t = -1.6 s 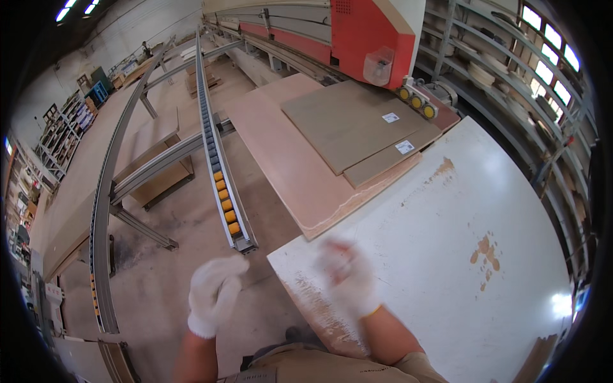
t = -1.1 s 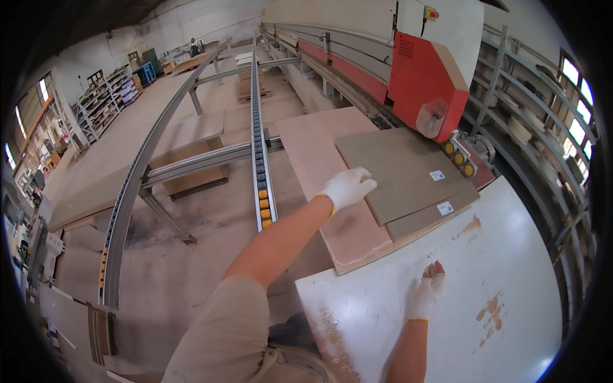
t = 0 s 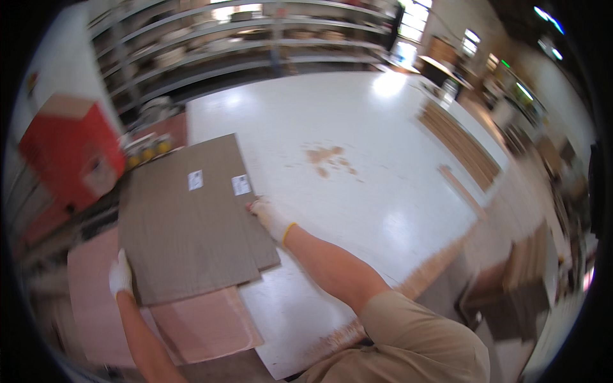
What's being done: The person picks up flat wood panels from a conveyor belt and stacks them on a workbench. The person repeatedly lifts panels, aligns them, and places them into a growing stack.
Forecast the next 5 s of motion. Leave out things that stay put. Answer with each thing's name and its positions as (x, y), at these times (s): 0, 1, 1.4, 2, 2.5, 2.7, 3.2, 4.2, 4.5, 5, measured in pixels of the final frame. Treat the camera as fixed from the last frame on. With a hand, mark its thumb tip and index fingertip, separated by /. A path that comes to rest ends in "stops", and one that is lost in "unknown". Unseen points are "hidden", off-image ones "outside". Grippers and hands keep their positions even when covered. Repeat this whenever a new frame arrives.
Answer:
large square grey-brown wood panel with label: (184, 223) (423, 266) (423, 235) (417, 233) (417, 233) (417, 233) (417, 233) (417, 233) (417, 233) (422, 229)
narrow grey-brown wood strip with label: (249, 209) (446, 319) (430, 300) (405, 308) (405, 308) (389, 290) (391, 288) (372, 296) (356, 296) (349, 298)
pinkish wooden stick tool with metal blade: (463, 191) (463, 191) (463, 191) (455, 191) (486, 203) (462, 266) (463, 306) (459, 194) (464, 188) (464, 188)
left hand: (120, 248)/(120, 260) (390, 207)/(369, 205) (403, 265)/(398, 249) (385, 289)/(377, 269) (370, 231)/(353, 207) (368, 228)/(343, 206) (372, 231)/(343, 214) (332, 233)/(314, 219) (339, 272)/(302, 273) (331, 279)/(290, 278)
right hand: (249, 205)/(247, 203) (421, 332)/(423, 327) (409, 331)/(404, 327) (460, 206)/(464, 198) (481, 247)/(472, 233) (484, 295)/(474, 291) (489, 322)/(484, 315) (467, 208)/(472, 200) (467, 220)/(470, 216) (442, 268)/(430, 269)

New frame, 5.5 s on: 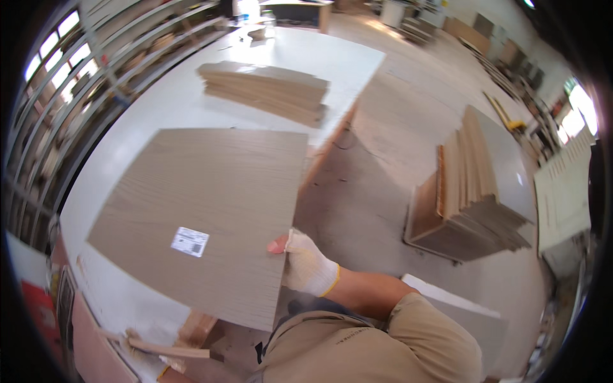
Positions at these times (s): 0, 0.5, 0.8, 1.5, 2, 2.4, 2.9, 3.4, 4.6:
large square grey-brown wood panel with label: (206, 215) (460, 114) (526, 157) (557, 218) (558, 231) (553, 226) (551, 220) (526, 200) (519, 199)
narrow grey-brown wood strip with label: (156, 349) (185, 228) (324, 89) (450, 89) (481, 101) (487, 104) (466, 102) (461, 96) (491, 82)
left hand: (119, 337)/(119, 329) (146, 167)/(143, 158) (341, 80)/(284, 48) (469, 63)/(453, 56) (500, 80)/(485, 71) (505, 85)/(489, 74) (467, 79)/(451, 72) (458, 77)/(439, 70) (484, 88)/(470, 74)
right hand: (266, 244)/(264, 236) (483, 196)/(478, 191) (530, 237)/(530, 230) (555, 276)/(557, 273) (554, 284)/(554, 280) (551, 276)/(550, 274) (543, 261)/(544, 260) (525, 231)/(524, 232) (528, 240)/(529, 246)

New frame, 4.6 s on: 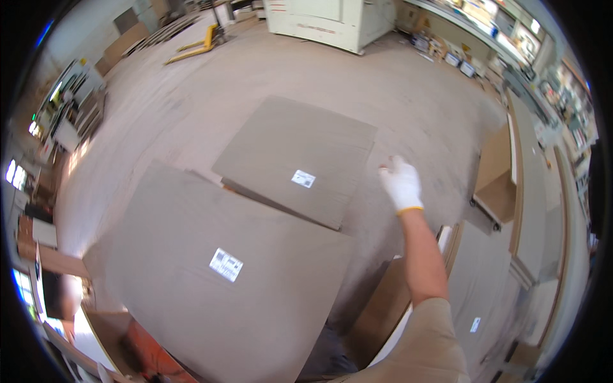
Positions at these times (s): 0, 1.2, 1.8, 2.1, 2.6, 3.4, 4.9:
right hand: (382, 169)/(391, 163) outside unknown

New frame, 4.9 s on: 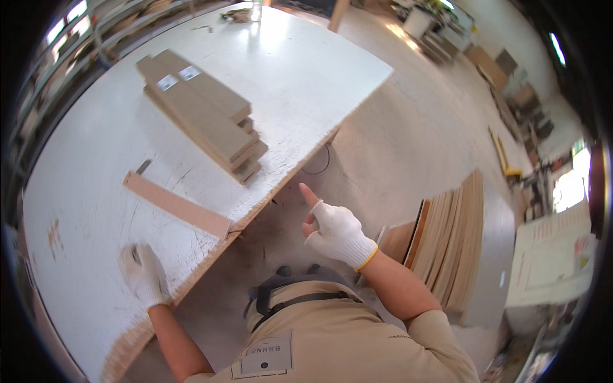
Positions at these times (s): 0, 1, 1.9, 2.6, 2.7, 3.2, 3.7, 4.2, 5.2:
left hand: (140, 247)/(132, 247) (137, 251)/(130, 249) (136, 252)/(129, 250) (137, 252)/(129, 250) (137, 252)/(129, 250) (137, 252)/(129, 250) (135, 253)/(127, 251) (188, 252)/(173, 236) (462, 214)/(448, 207)
right hand: (311, 230)/(305, 186) (260, 165)/(252, 143) (257, 154)/(244, 128) (258, 154)/(244, 131) (260, 153)/(245, 132) (261, 153)/(247, 125) (253, 160)/(242, 137) (247, 169)/(241, 137) (493, 317)/(491, 314)

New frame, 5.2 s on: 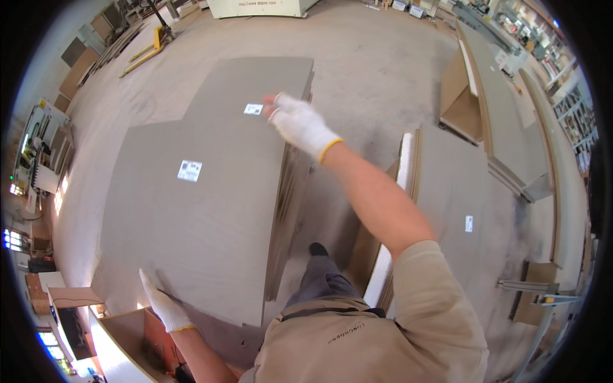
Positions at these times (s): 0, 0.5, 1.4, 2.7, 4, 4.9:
left hand: (143, 274)/(149, 267) (146, 280)/(151, 270) (172, 337)/(183, 338) (188, 348)/(201, 346) (176, 190)/(183, 204) (186, 147)/(187, 159)
right hand: (269, 116)/(269, 111) (279, 144)/(266, 130) (292, 57)/(291, 68) (271, 77)/(269, 86) (264, 78)/(263, 90) (259, 72)/(259, 79)

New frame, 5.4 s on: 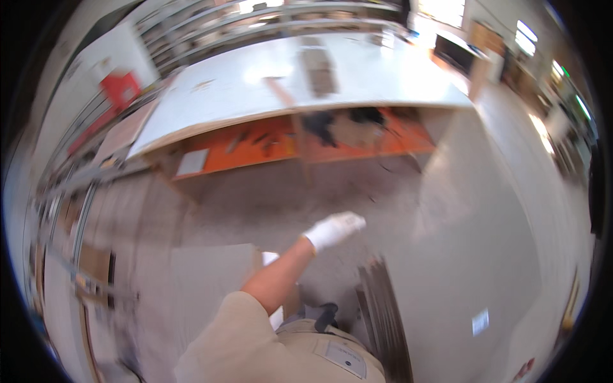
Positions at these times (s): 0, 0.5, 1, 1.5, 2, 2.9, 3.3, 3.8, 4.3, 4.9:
pinkish wooden stick tool with metal blade: (280, 92) (280, 92) (280, 92) (280, 92) (280, 92) (283, 80) (281, 80) (236, 91) stops
left hand: (359, 228)/(361, 225) (261, 242)/(245, 234) (265, 247)/(247, 239) (265, 251)/(247, 241) (264, 250)/(248, 243) (243, 242)/(238, 245) (192, 250)/(184, 256) (198, 246)/(188, 252) stops
right hand: (524, 371)/(529, 362) (453, 196)/(435, 140) (273, 77)/(255, 53) (265, 56)/(252, 42) (274, 99)/(260, 92) (288, 91)/(291, 86) (288, 90)/(290, 84) (247, 97)/(247, 91) stops

